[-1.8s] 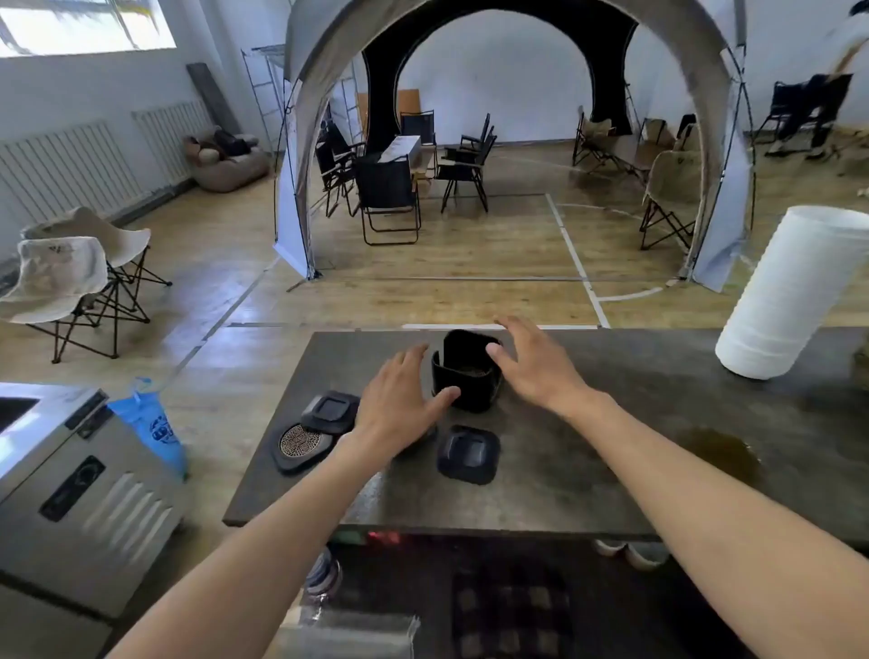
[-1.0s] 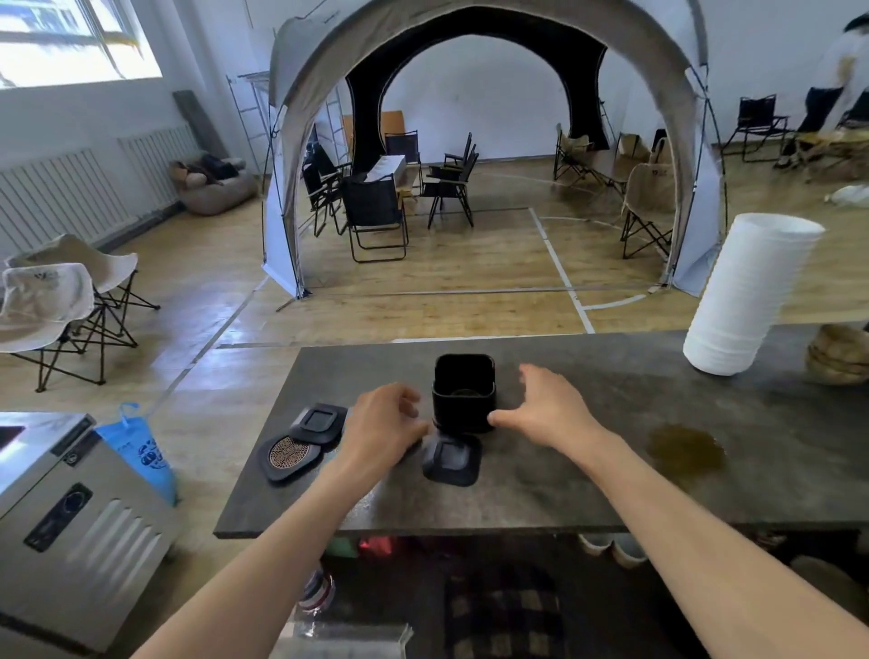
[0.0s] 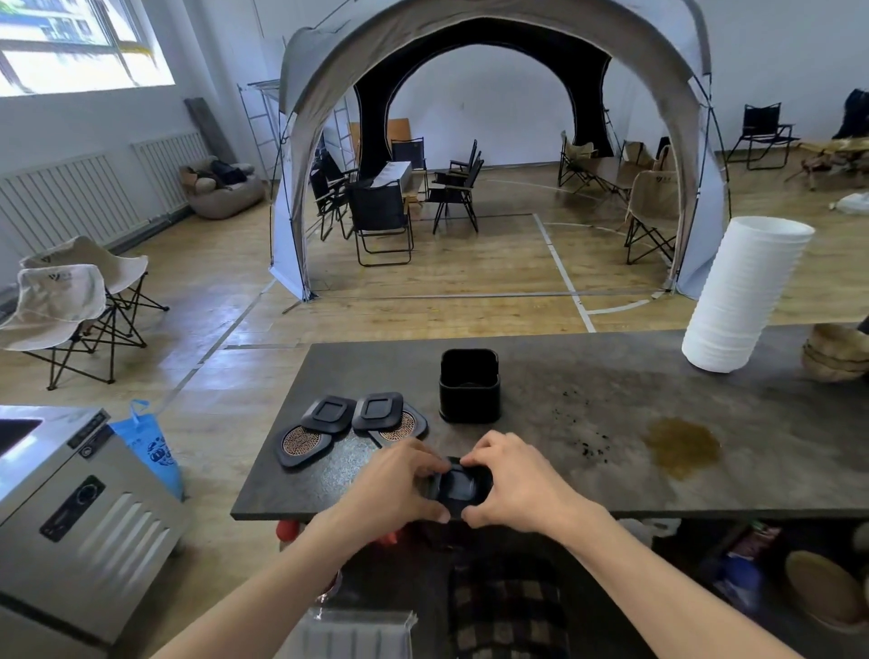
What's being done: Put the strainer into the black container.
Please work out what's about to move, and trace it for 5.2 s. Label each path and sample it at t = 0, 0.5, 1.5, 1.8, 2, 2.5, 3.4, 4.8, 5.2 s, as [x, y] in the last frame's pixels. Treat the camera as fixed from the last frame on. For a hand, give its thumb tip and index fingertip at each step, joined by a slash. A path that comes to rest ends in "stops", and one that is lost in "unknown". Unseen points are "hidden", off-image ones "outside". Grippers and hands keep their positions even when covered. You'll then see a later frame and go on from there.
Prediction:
black square strainer with metal mesh: [459, 486] [457, 493] [471, 373] [471, 386] [470, 386] [470, 386] hidden hidden hidden
black square strainer with metal mesh: [377, 412] [377, 412] [377, 412] [377, 412] [377, 412] [363, 406] [401, 340] [462, 382] [462, 382]
left hand: [451, 513]/[450, 461] [431, 504]/[445, 489] [447, 375]/[431, 376] [450, 392]/[427, 384] [442, 381]/[424, 380] [353, 438]/[356, 400] [384, 345]/[388, 345] [409, 402]/[392, 388] [390, 434]/[379, 401]
right hand: [461, 516]/[459, 457] [479, 509]/[464, 485] [492, 376]/[503, 380] [500, 400]/[497, 398] [490, 379]/[511, 390] [362, 408]/[363, 377] [419, 336]/[431, 333] [454, 346]/[455, 347] [417, 414]/[412, 405]

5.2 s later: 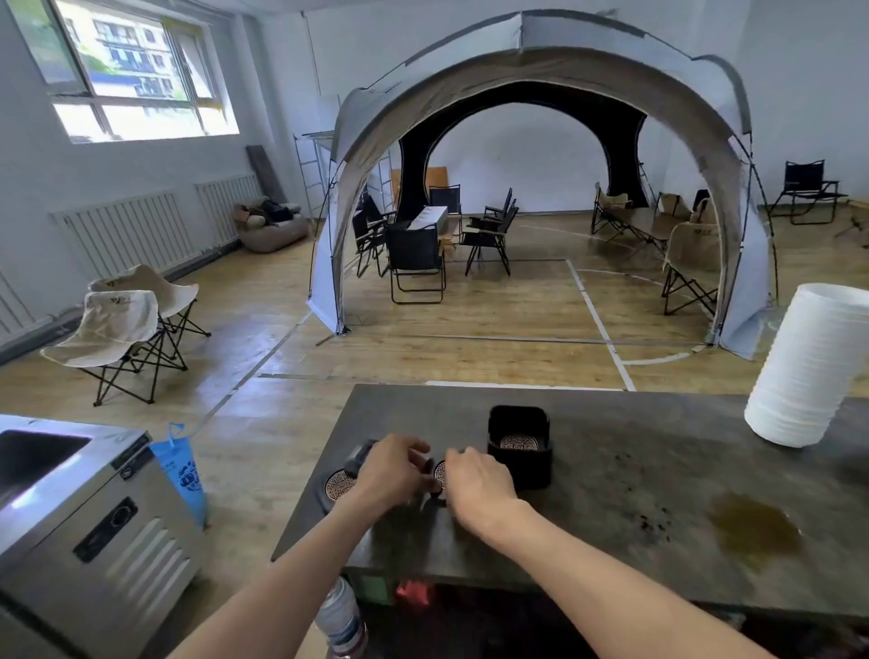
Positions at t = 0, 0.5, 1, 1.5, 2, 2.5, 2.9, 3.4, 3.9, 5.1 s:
black square strainer with metal mesh: [439, 477] [440, 443] [524, 422] [520, 440] [522, 441] [522, 441] [522, 441] [522, 441] hidden hidden
black square strainer with metal mesh: [361, 459] [361, 459] [361, 459] [361, 459] [383, 460] [358, 452] [427, 372] [532, 406] [522, 433] [518, 440]
black square strainer with metal mesh: [339, 486] [339, 486] [339, 486] [339, 486] [339, 486] [339, 486] [339, 486] [339, 486] [339, 486] [363, 447]
left hand: [435, 488]/[424, 451] [418, 434]/[418, 429] [504, 422]/[481, 406] [502, 447]/[471, 430] [391, 441]/[375, 433] [352, 444]/[343, 442] [407, 369]/[409, 373] [509, 404]/[506, 402] [503, 443]/[488, 447] [359, 483]/[354, 432]
right hand: [465, 469]/[459, 458] [460, 440]/[467, 431] [547, 419]/[559, 417] [540, 441]/[558, 446] [434, 424]/[440, 424] [386, 454]/[386, 459] [453, 371]/[453, 369] [557, 408]/[551, 403] [540, 440]/[552, 440] [374, 446]/[378, 448]

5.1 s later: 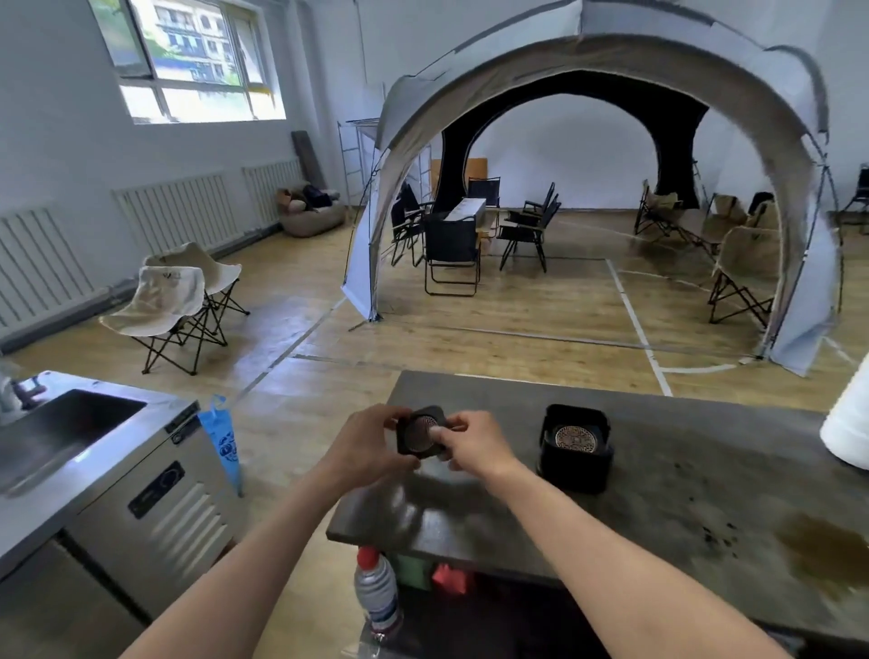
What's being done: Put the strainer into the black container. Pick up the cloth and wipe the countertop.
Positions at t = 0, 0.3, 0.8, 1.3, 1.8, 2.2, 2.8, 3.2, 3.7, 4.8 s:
black square container: [574, 450] [574, 450] [574, 450] [576, 447] [538, 399] stops
black square strainer with metal mesh: [422, 432] [554, 401] [584, 436] [578, 436] [539, 391] stops
left hand: [416, 467]/[411, 417] [550, 430]/[545, 385] [570, 447]/[566, 400] [560, 478]/[552, 404] [522, 429]/[528, 374] [535, 428]/[514, 355] [613, 507]/[594, 443] outside/[616, 614] outside outside
right hand: [431, 433]/[436, 435] [574, 404]/[576, 416] [603, 440]/[626, 446] [586, 488]/[601, 412] [542, 430]/[561, 375] [544, 425]/[581, 375] [623, 498]/[644, 442] outside/[694, 617] outside outside

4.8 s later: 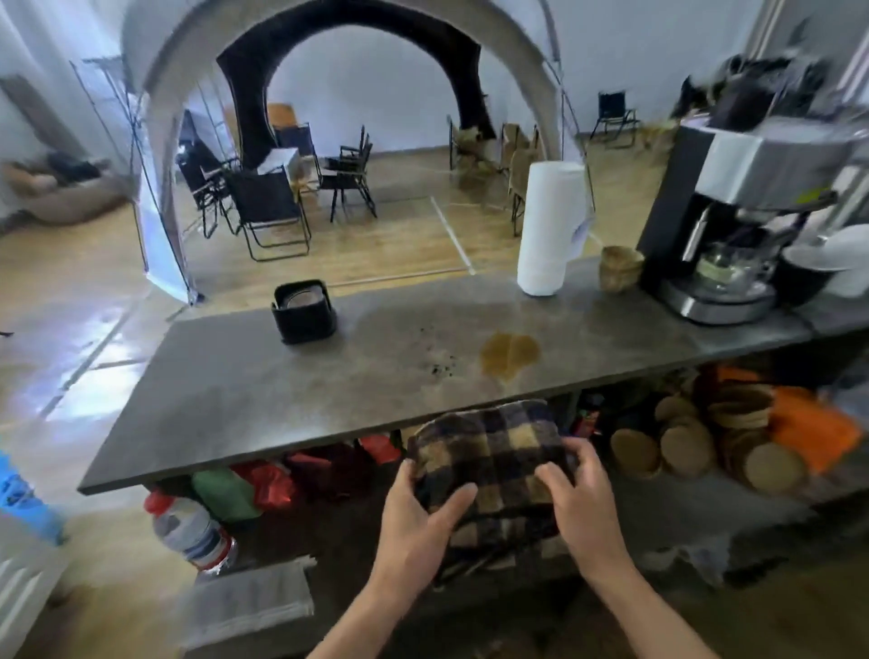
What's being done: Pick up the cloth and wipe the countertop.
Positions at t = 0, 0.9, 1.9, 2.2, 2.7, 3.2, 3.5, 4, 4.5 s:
folded plaid cloth: [489, 482] [595, 342] [505, 352] [444, 359] [288, 401] [231, 423] [301, 411] [497, 365] [539, 350]
left hand: [478, 487]/[449, 459] [603, 304]/[578, 264] [519, 339]/[506, 310] [445, 346]/[434, 316] [276, 391]/[267, 355] [212, 420]/[208, 375] [297, 408]/[288, 364] [513, 355]/[502, 319] [558, 336]/[545, 304]
right hand: [537, 463]/[542, 446] [623, 294]/[625, 271] [523, 329]/[529, 307] [451, 337]/[458, 312] [283, 379]/[293, 347] [225, 406]/[232, 372] [304, 394]/[308, 360] [518, 345]/[517, 319] [557, 327]/[559, 305]

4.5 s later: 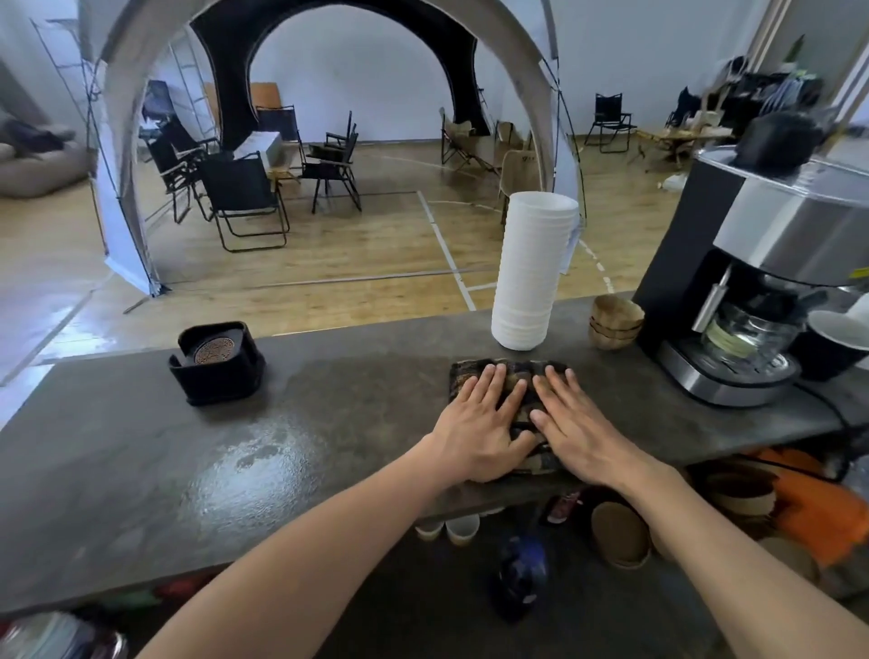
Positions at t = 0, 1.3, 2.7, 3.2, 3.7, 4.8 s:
folded plaid cloth: [513, 414] [387, 348] [320, 381] [128, 526] [46, 459] [254, 517]
left hand: [533, 428]/[520, 376] [400, 353]/[388, 317] [329, 388]/[321, 347] [105, 561]/[137, 469] [30, 465]/[49, 410] [263, 540]/[260, 460]
right hand: [533, 408]/[537, 374] [402, 336]/[409, 312] [336, 374]/[346, 342] [139, 519]/[180, 452] [41, 453]/[89, 402] [273, 513]/[296, 452]

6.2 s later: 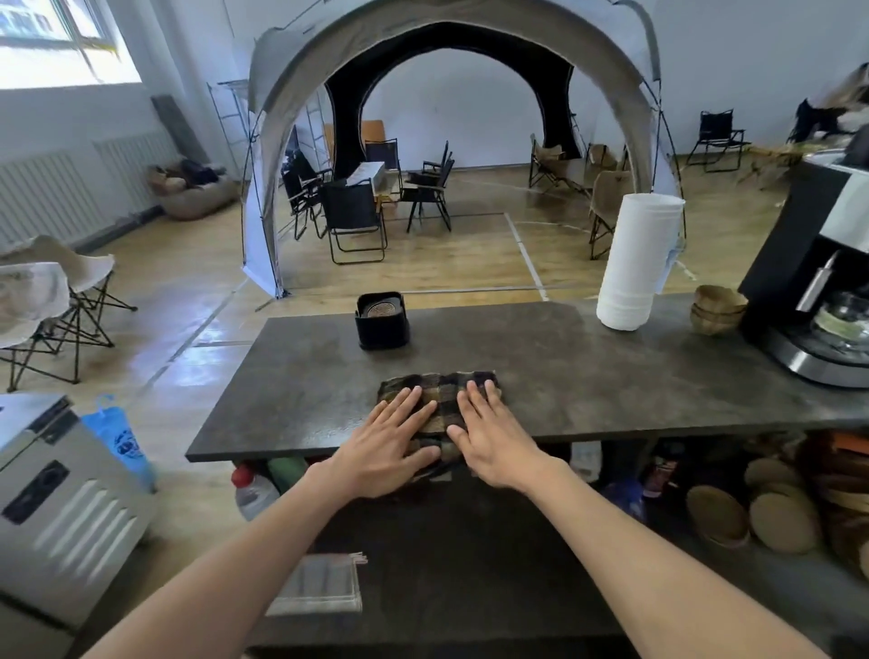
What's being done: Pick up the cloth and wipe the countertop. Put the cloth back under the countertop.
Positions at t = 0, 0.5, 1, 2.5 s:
folded plaid cloth: [439, 421] [436, 424] [441, 448] [447, 554]
left hand: [438, 446]/[434, 396] [408, 414]/[378, 420] [404, 442]/[376, 448] [445, 569]/[443, 533]
right hand: [451, 425]/[464, 390] [464, 405]/[498, 415] [471, 441]/[496, 441] [462, 556]/[466, 521]

